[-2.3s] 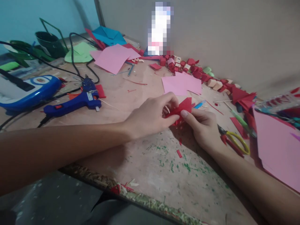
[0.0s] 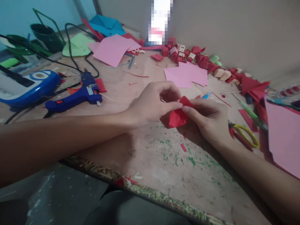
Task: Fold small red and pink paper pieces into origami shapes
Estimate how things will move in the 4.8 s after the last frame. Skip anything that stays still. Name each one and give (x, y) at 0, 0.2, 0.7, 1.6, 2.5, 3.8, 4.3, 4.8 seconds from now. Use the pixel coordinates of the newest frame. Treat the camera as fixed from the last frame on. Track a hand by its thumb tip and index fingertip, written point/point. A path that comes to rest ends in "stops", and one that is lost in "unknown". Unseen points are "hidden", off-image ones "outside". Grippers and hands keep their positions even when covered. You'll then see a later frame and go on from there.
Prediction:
small folded red paper: (180, 113) (189, 111) (189, 112) (182, 113) (179, 114) (178, 116) (177, 115) (179, 113)
left hand: (182, 105)/(182, 102) (182, 103)/(188, 102) (184, 108)/(185, 104) (181, 105)/(182, 108) (184, 103)/(182, 107) (178, 110)/(184, 113) (179, 107)/(181, 113) (180, 106)/(184, 109)
right hand: (182, 107)/(181, 105) (187, 103)/(186, 103) (187, 103)/(185, 105) (184, 107)/(182, 104) (183, 111)/(183, 109) (184, 109)/(186, 98) (185, 105)/(186, 99) (185, 106)/(184, 105)

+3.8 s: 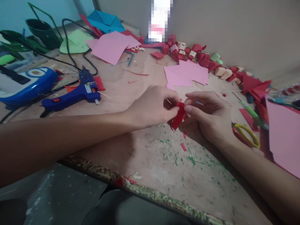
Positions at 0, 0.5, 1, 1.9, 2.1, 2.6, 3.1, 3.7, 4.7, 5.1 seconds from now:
small folded red paper: (178, 115) (177, 114) (179, 112) (179, 113) (180, 115) (186, 113) (184, 115) (181, 117) (184, 115) (181, 117)
left hand: (179, 109)/(184, 112) (179, 106)/(181, 112) (180, 105)/(184, 108) (179, 104)/(182, 104) (178, 106)/(181, 109) (183, 104)/(186, 108) (186, 106)/(187, 105) (179, 107)/(181, 109) (184, 103)/(187, 107) (184, 106)/(186, 108)
right hand: (184, 108)/(187, 97) (186, 104)/(187, 97) (186, 105)/(184, 104) (186, 105)/(187, 104) (187, 105)/(188, 106) (192, 100)/(194, 101) (189, 103)/(191, 104) (186, 106)/(186, 105) (190, 103)/(192, 103) (188, 106)/(189, 104)

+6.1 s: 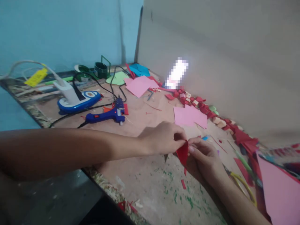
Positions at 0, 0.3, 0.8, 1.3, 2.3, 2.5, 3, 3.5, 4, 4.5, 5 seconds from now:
small folded red paper: (183, 153) (188, 151) (189, 147) (193, 137) (191, 138) (189, 138) (189, 138) (184, 140) (190, 138) (189, 139) (188, 142)
left hand: (182, 142)/(186, 146) (182, 146)/(186, 146) (184, 147)/(184, 147) (193, 143)/(187, 140) (189, 145)/(185, 144) (189, 144)/(186, 143) (186, 140)/(182, 142) (180, 143)/(179, 144) (188, 145)/(182, 145) (186, 143)/(187, 144) (186, 145)/(187, 137)
right hand: (187, 147)/(187, 144) (189, 146)/(188, 144) (182, 150)/(184, 142) (194, 149)/(187, 146) (191, 144)/(192, 140) (190, 147)/(189, 141) (189, 147)/(189, 139) stops

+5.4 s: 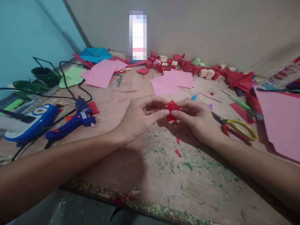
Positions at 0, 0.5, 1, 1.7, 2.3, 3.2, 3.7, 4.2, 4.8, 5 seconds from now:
small folded red paper: (172, 110) (173, 110) (174, 112) (172, 106) (172, 109) (172, 108) (173, 110) (170, 111) (166, 110) (166, 109)
left hand: (171, 113)/(171, 107) (170, 115)/(172, 112) (169, 116)/(172, 114) (168, 109)/(170, 108) (167, 111)/(170, 109) (164, 110)/(169, 110) (171, 118)/(173, 110) (167, 112)/(170, 110) (164, 109)/(168, 111) (166, 108)/(168, 111)
right hand: (170, 112)/(170, 111) (172, 112)/(171, 109) (170, 113)/(171, 112) (177, 106)/(176, 104) (174, 109)/(175, 104) (174, 109)/(172, 106) (171, 111)/(171, 111) (173, 111)/(169, 109) (172, 113)/(169, 112) (172, 114)/(169, 112)

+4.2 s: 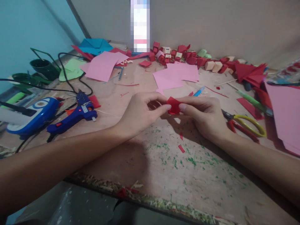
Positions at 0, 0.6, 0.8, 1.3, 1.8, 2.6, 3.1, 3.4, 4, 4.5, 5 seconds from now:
small folded red paper: (174, 106) (170, 104) (170, 103) (172, 103) (173, 105) (173, 106) (172, 104) (172, 105) (169, 106) (169, 108) (169, 110)

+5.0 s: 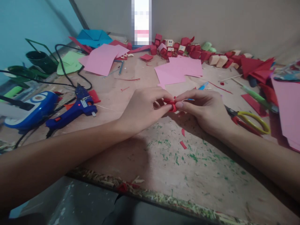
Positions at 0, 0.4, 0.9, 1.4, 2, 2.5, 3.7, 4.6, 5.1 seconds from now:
small folded red paper: (172, 105) (172, 106) (173, 109) (173, 111) (176, 106) (179, 104) (177, 107) (173, 112) (175, 111)
right hand: (175, 104)/(175, 103) (175, 106)/(175, 103) (175, 108)/(174, 102) (174, 110)/(174, 107) (178, 104)/(179, 102) (180, 100)/(181, 99) (179, 103)/(179, 101) (175, 109)/(172, 100) (177, 111)/(176, 106)

